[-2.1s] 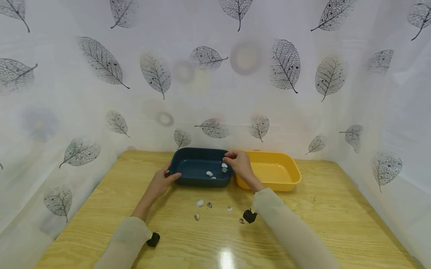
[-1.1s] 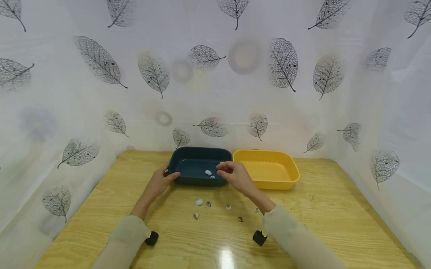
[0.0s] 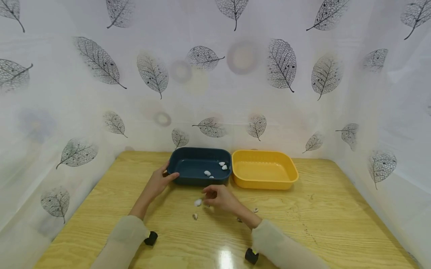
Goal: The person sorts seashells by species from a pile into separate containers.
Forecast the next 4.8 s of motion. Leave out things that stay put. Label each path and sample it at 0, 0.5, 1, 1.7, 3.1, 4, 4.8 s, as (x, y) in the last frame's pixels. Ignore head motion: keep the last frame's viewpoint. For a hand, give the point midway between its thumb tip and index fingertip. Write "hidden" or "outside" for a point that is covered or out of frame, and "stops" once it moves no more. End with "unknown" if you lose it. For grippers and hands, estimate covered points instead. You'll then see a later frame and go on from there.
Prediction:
large white seashell: (198, 203) (198, 203) (197, 202) (198, 203) (201, 183) (213, 161) (214, 154)
right hand: (203, 199) (200, 201) (198, 203) (198, 204) (201, 186) (213, 163) (214, 155)

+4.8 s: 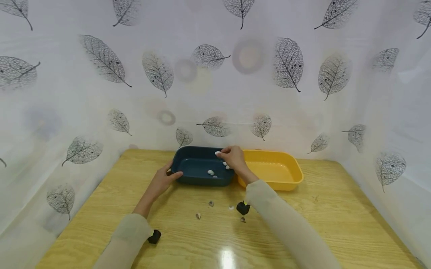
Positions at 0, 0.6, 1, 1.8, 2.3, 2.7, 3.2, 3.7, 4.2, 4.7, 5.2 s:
large white seashell: (218, 153) (209, 161) stops
right hand: (218, 154) (225, 157) (229, 160) (244, 179) (256, 190) (260, 196) (259, 208) stops

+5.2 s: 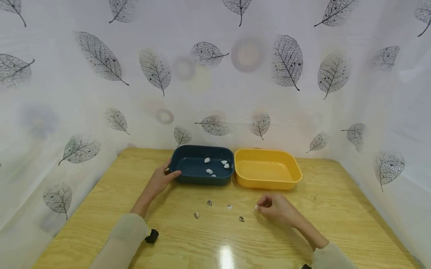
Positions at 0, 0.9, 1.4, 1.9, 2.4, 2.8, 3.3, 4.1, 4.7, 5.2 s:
small gray-white seashell: (257, 207) (266, 175) (272, 167) (273, 163) (269, 175) stops
right hand: (257, 209) (265, 177) (271, 168) (272, 163) (277, 161) (277, 162) (264, 179) (244, 217) (241, 223) (241, 223)

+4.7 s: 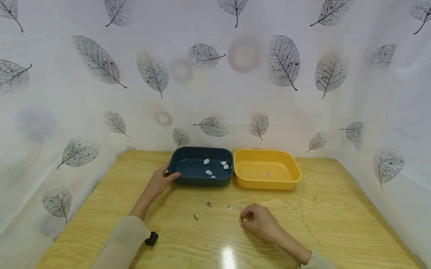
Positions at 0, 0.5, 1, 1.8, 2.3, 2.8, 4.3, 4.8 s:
small brown-white seashell: (241, 220) (241, 221) (242, 220) (243, 218) (247, 206) (255, 190) (265, 159) (264, 156)
right hand: (240, 224) (240, 224) (242, 222) (244, 219) (247, 208) (255, 191) (265, 160) (264, 157)

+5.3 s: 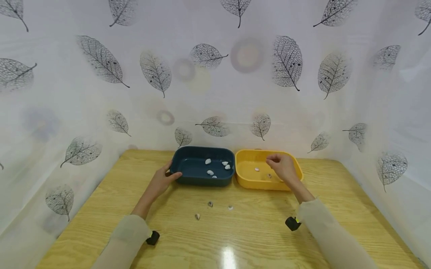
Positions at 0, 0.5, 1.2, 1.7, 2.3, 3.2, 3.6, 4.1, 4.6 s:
right hand: (267, 160) (260, 169) (246, 193) (240, 206) (234, 208) (229, 209) (228, 210) (230, 211) (232, 208)

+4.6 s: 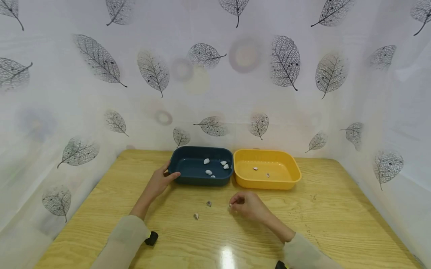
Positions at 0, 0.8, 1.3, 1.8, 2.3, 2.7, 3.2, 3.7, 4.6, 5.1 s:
small pale seashell: (230, 205) (239, 190) (250, 176) (263, 165) (270, 163) (264, 167) stops
right hand: (231, 208) (239, 191) (250, 177) (263, 166) (269, 163) (275, 158) (271, 160) (257, 172) (237, 194) (232, 199)

